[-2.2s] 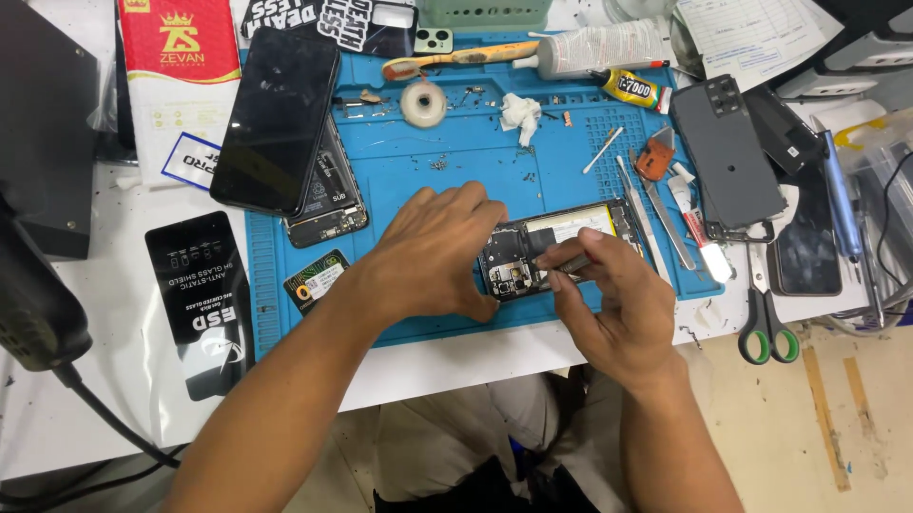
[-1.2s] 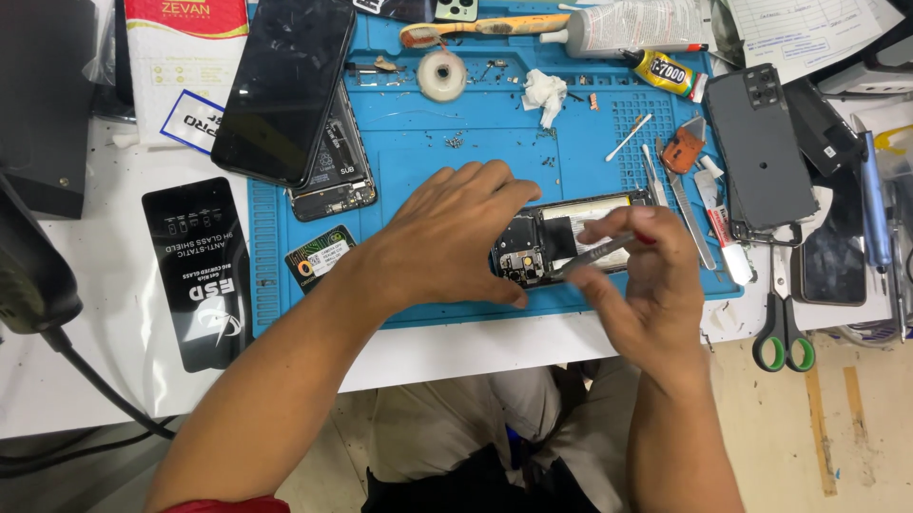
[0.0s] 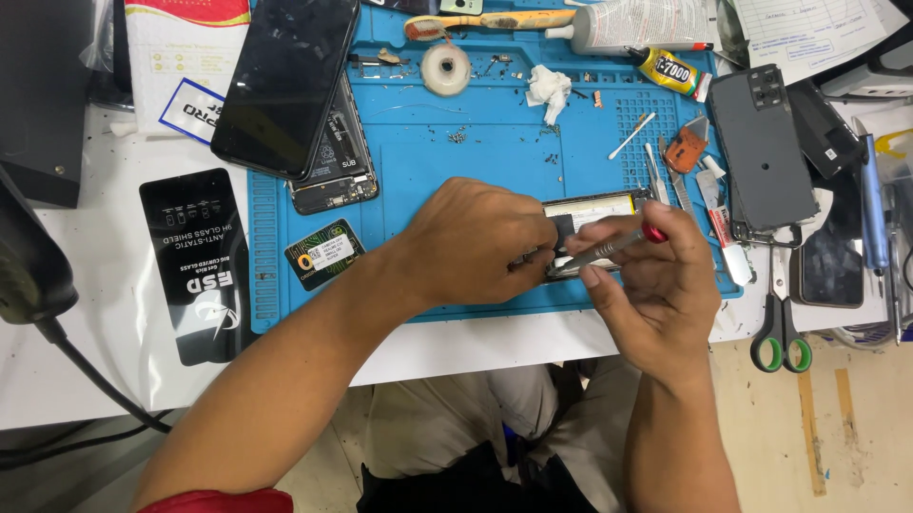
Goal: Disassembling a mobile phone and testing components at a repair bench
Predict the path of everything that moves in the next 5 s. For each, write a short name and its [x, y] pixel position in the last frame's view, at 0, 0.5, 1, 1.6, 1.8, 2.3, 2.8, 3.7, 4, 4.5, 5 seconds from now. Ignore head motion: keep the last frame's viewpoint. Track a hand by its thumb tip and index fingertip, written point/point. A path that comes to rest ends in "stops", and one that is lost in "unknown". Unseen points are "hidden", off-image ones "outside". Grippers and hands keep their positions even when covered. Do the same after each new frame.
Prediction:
silver precision screwdriver with red cap: [605, 249] [623, 248] [614, 226] [616, 227] [617, 226] [616, 226] [613, 229] [600, 226] [598, 221] [606, 220] [611, 221]
left hand: [548, 247]/[523, 257] [542, 279]/[538, 269] [501, 205]/[483, 223] [511, 206]/[508, 214] [512, 207]/[507, 213] [511, 208]/[500, 219] [535, 166]/[538, 178] [532, 190]/[530, 201] [529, 214]/[517, 229] [526, 227]/[510, 242] [529, 247]/[526, 246]
right hand: [590, 273]/[654, 204] [613, 262]/[692, 203] [602, 240]/[675, 186] [601, 240]/[672, 187] [603, 238]/[677, 186] [600, 238]/[676, 188] [595, 240]/[669, 194] [588, 244]/[656, 181] [578, 249]/[652, 174] [592, 234]/[659, 173] [597, 233]/[668, 175]

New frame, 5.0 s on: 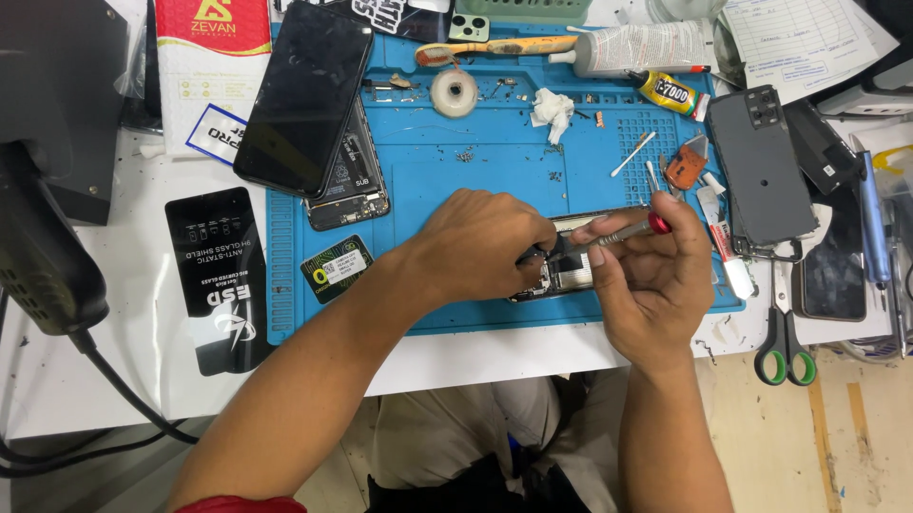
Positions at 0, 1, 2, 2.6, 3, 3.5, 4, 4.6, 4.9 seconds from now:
silver precision screwdriver with red cap: [611, 238] [628, 238] [610, 217] [594, 203] [577, 188] [583, 192] [593, 192] stops
left hand: [532, 262]/[529, 262] [527, 258]/[520, 267] [515, 177]/[510, 204] [540, 175]/[527, 199] [507, 186]/[495, 211] [496, 208]/[477, 234] [510, 218]/[505, 231] [518, 221]/[523, 224] [520, 223]/[524, 226]
right hand: [597, 249]/[665, 194] [618, 246]/[702, 197] [599, 223]/[666, 182] [573, 209]/[626, 161] [567, 204]/[597, 142] [575, 204]/[605, 144] [576, 200]/[623, 138] [583, 214]/[629, 151] [581, 210]/[634, 148]

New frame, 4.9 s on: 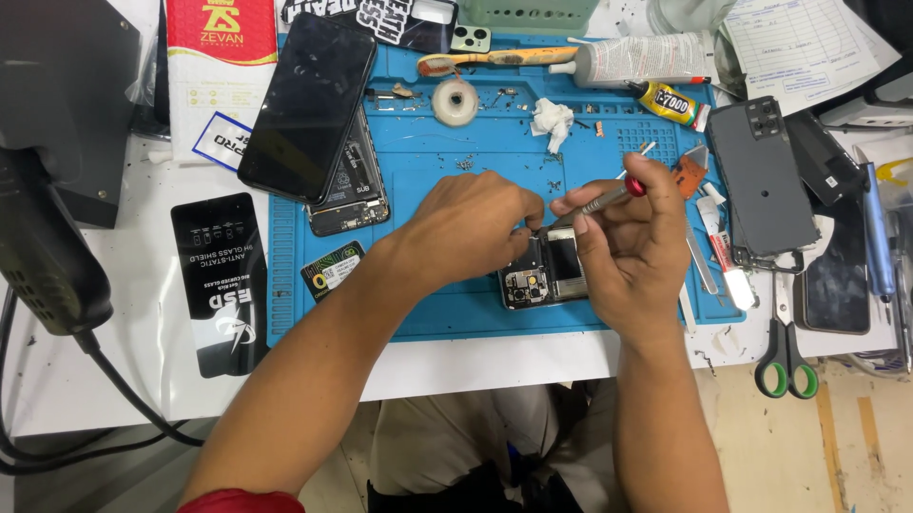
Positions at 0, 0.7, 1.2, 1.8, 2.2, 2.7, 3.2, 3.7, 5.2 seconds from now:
silver precision screwdriver with red cap: [592, 207] [657, 191] [663, 194] [661, 192] [625, 196] [582, 202] [561, 210] [574, 202] [575, 201]
left hand: [519, 230]/[522, 233] [531, 236]/[522, 234] [519, 210]/[523, 203] [542, 184]/[546, 189] [530, 175]/[537, 176] [487, 218]/[476, 228] [485, 218]/[466, 235] [491, 220]/[470, 235] [496, 225]/[491, 238]
right hand: [578, 218]/[630, 158] [649, 193]/[737, 151] [656, 194]/[744, 153] [653, 192]/[737, 149] [615, 201]/[696, 149] [567, 214]/[619, 159] [540, 223]/[574, 167] [550, 214]/[597, 161] [555, 213]/[599, 160]

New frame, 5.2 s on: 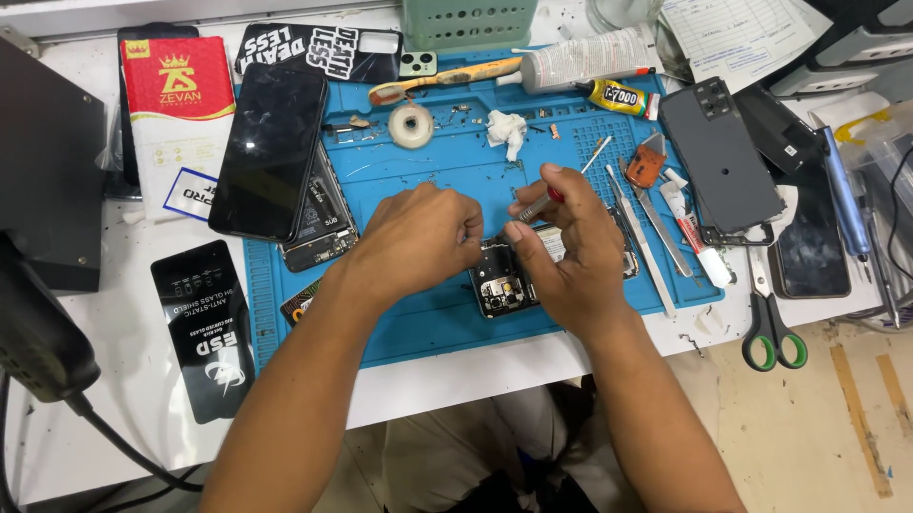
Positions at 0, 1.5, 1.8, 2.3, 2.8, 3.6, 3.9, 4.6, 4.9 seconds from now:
silver precision screwdriver with red cap: [531, 211] [582, 187] [578, 191] [583, 196] [586, 197] [615, 190] [604, 191] [518, 217] [513, 221]
left hand: [463, 242]/[459, 256] [480, 241]/[470, 253] [480, 249]/[463, 252] [477, 247]/[455, 250] [463, 250]/[444, 238] [500, 196]/[510, 199] [495, 197]/[508, 197] [453, 224]/[443, 226] [449, 224]/[444, 223]
right hand: [515, 224]/[546, 170] [572, 204]/[638, 142] [568, 203]/[608, 140] [571, 209]/[615, 147] [578, 207]/[621, 146] [615, 192]/[687, 144] [604, 192]/[673, 146] [512, 230]/[546, 174] [508, 230]/[537, 179]

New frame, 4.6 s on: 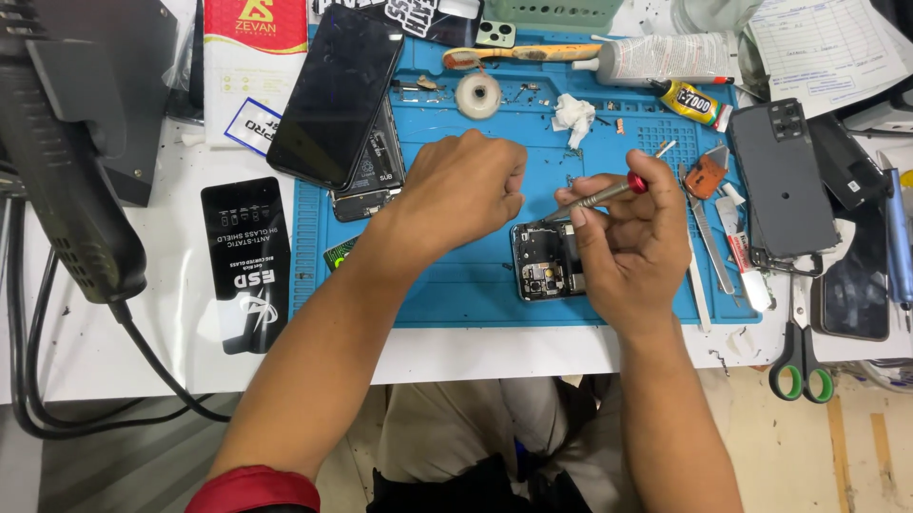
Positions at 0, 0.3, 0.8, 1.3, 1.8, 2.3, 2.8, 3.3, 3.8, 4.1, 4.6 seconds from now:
silver precision screwdriver with red cap: [591, 201] [584, 204] [564, 207] [572, 204] [583, 203] [583, 206] [584, 207] [608, 201] [693, 191] [716, 194] [712, 192]
left hand: [511, 201]/[502, 201] [507, 201]/[502, 198] [507, 194]/[496, 204] [513, 196]/[501, 202] [517, 198]/[503, 210] [516, 222]/[504, 236] [508, 230]/[514, 231] [543, 228]/[523, 232] [555, 191]/[564, 188] [559, 186]/[567, 182] [585, 129]/[590, 127]
right hand: [580, 213]/[630, 161] [575, 213]/[621, 164] [546, 221]/[580, 168] [561, 216]/[594, 163] [561, 215]/[610, 161] [564, 223]/[630, 159] [567, 223]/[627, 165] [585, 217]/[660, 164] [665, 199]/[770, 167] [703, 192]/[827, 181] [700, 191]/[826, 180]

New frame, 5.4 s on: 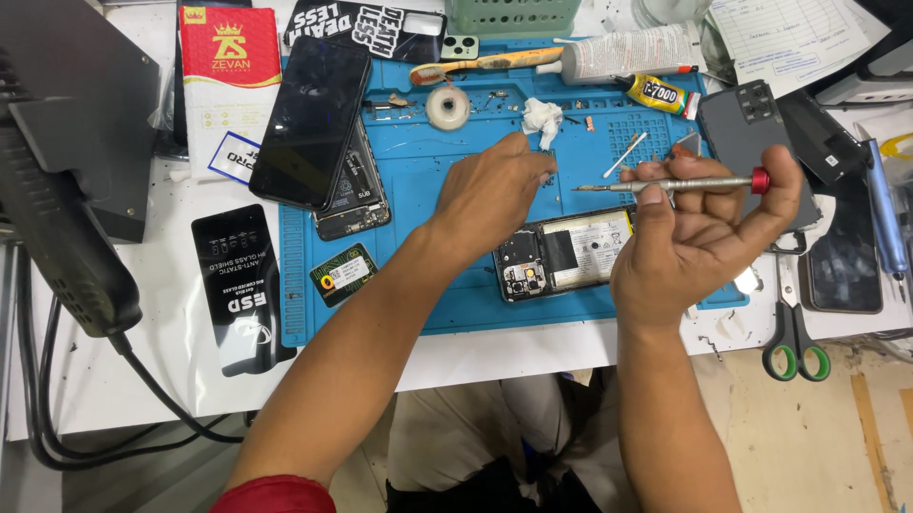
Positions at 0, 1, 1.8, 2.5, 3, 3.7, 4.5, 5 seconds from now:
silver precision screwdriver with red cap: [672, 185] [549, 222] [532, 235] [542, 228] [546, 230] [554, 220] [642, 188] [559, 224]
left hand: [537, 172]/[553, 172] [512, 169]/[493, 186] [507, 175]/[492, 191] [503, 183]/[483, 202] [489, 254]/[495, 257] [493, 261]/[501, 255] [495, 167]/[480, 191] [491, 189]/[488, 207]
right hand: [661, 182]/[779, 161] [541, 235]/[578, 172] [517, 245]/[542, 197] [539, 240]/[558, 186] [538, 248]/[561, 189] [545, 236]/[580, 174] [633, 188]/[715, 149] [553, 235]/[586, 173]

